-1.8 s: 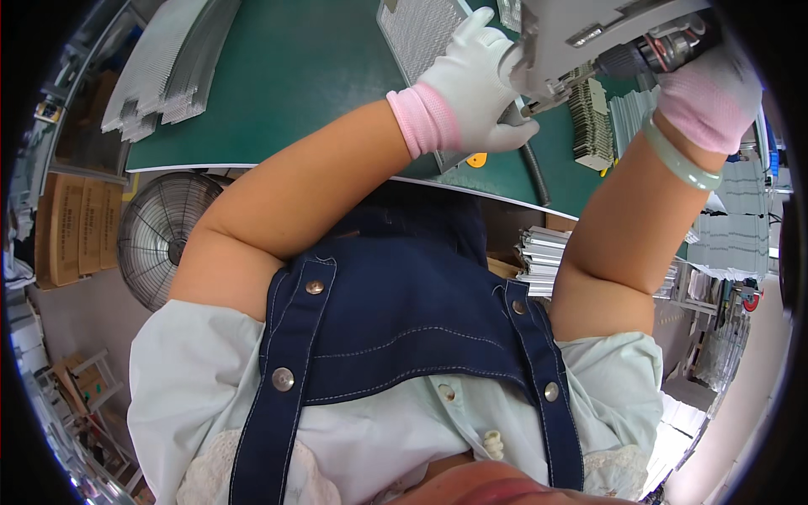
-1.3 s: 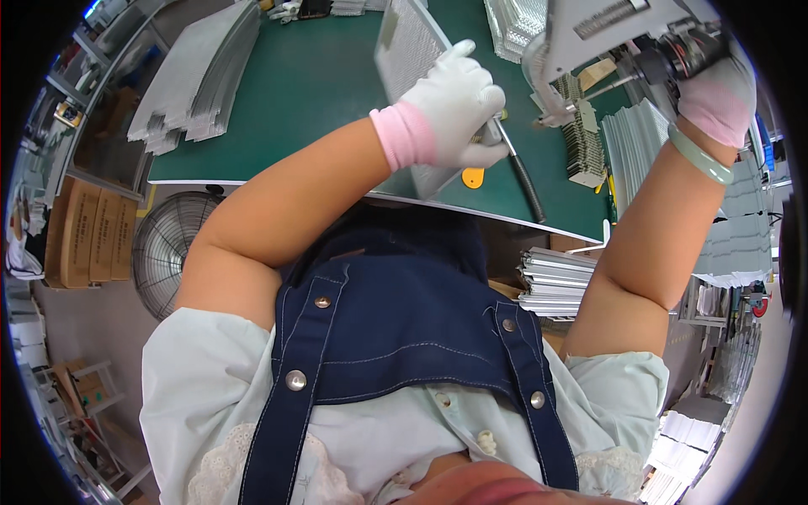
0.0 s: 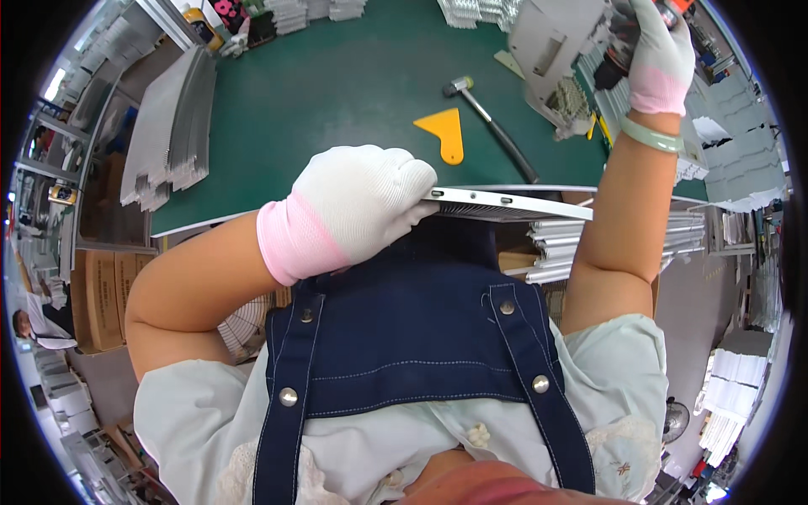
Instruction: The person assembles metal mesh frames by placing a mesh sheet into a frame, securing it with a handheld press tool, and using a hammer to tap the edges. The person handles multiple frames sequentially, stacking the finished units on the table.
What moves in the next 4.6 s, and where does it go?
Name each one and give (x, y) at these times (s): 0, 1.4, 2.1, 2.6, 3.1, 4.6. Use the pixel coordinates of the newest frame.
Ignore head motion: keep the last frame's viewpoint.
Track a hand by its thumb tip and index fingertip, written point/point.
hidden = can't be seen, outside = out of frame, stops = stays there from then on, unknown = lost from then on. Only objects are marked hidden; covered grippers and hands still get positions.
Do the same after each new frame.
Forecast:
framed metal mesh filter: (486, 206) (497, 167) (504, 174) (498, 172) (485, 174) (503, 164)
orange power screwdriver with gray screw feeder: (583, 40) (576, 17) (560, 21) (610, 36) (660, 59) (597, 12)
left hand: (416, 211)/(414, 192) (452, 128)/(463, 119) (480, 149)/(476, 124) (481, 144)/(468, 123) (491, 134)/(476, 115) (494, 133)/(485, 117)

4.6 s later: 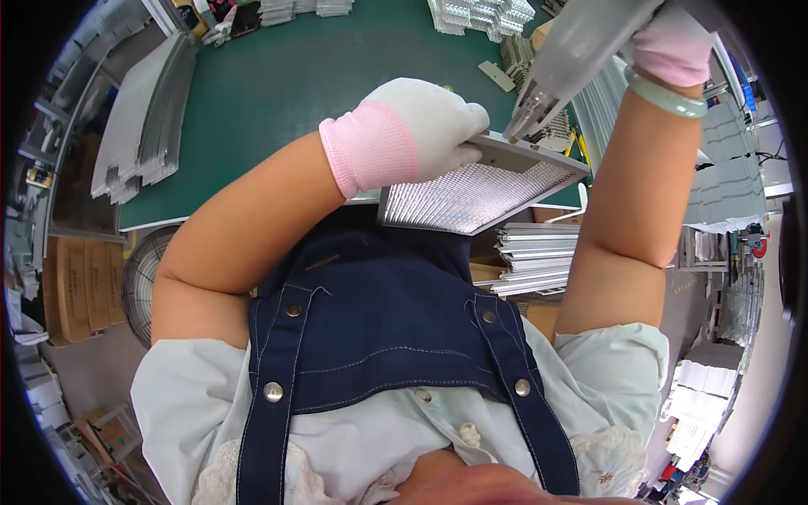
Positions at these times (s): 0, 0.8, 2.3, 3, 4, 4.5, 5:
framed metal mesh filter: (477, 186) (476, 182) (282, 161) (238, 109) (266, 27) (268, 19) (269, 7)
orange power screwdriver with gray screw feeder: (596, 35) (558, 46) hidden hidden hidden hidden hidden
black-handled hammer with yellow tip: (449, 97) (449, 97) (449, 97) (462, 142) hidden hidden hidden
left hand: (471, 153)/(463, 135) (465, 151)/(453, 130) (171, 224)/(177, 195) (196, 181)/(196, 176) (202, 140)/(165, 139) (255, 29)/(251, 20) (256, 28)/(245, 23)

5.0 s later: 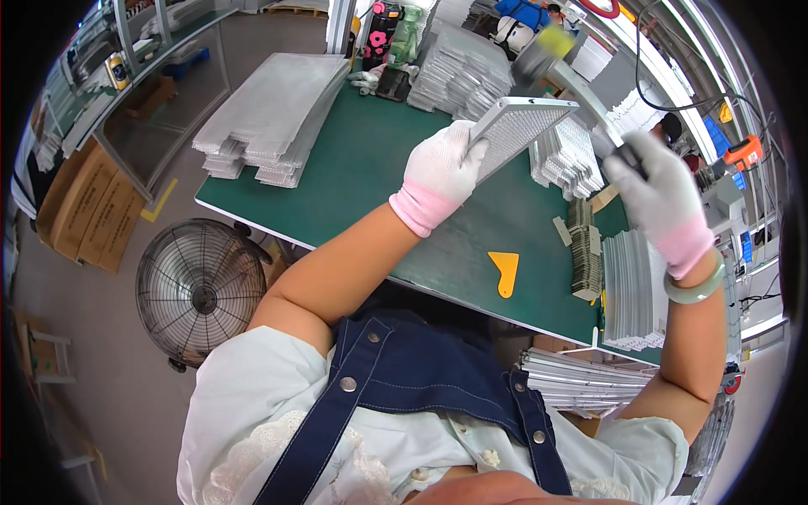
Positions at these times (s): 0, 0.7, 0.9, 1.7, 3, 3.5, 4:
framed metal mesh filter: (502, 139) (518, 141) (504, 134) (504, 146) (518, 141) (527, 193) (467, 191)
black-handled hammer with yellow tip: (606, 126) (619, 139) (705, 149) (624, 114) (658, 163) (673, 264) (653, 280)
left hand: (486, 147)/(477, 134) (495, 149)/(483, 140) (480, 120)/(461, 110) (480, 138)/(467, 125) (492, 146)/(479, 133) (505, 136)/(496, 123) (506, 251)/(529, 234)
right hand: (615, 160)/(622, 157) (623, 169)/(627, 164) (693, 163)/(682, 150) (622, 137)/(620, 142) (646, 190)/(641, 199) (658, 291)/(648, 290) (640, 295)/(633, 294)

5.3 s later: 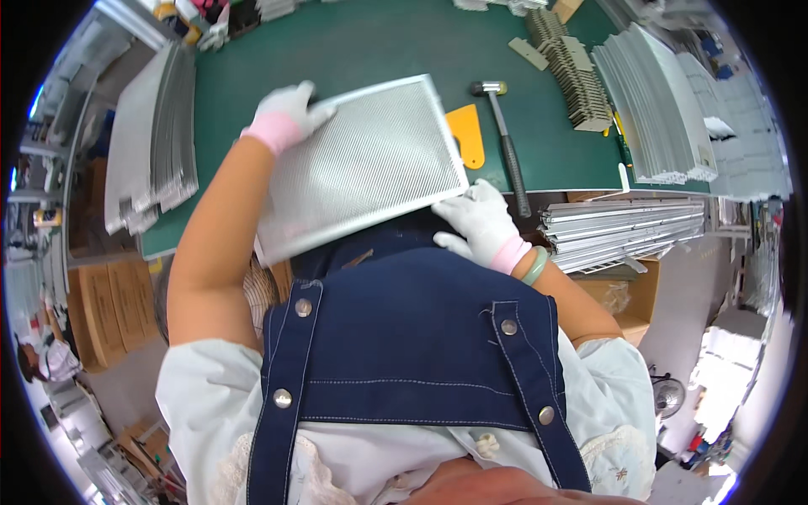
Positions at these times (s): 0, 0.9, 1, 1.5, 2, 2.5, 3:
framed metal mesh filter: (360, 158) (521, 64) (522, 69) (719, 111) (705, 94) stops
left hand: (331, 108)/(309, 97) (407, 2)/outside (411, 9)/outside (394, 90)/(380, 76) (376, 139)/(359, 116) unknown
right hand: (442, 242)/(442, 212) (568, 184)/(551, 157) (567, 185)/(552, 159) (716, 184)/(711, 171) (716, 135)/(741, 161) unknown

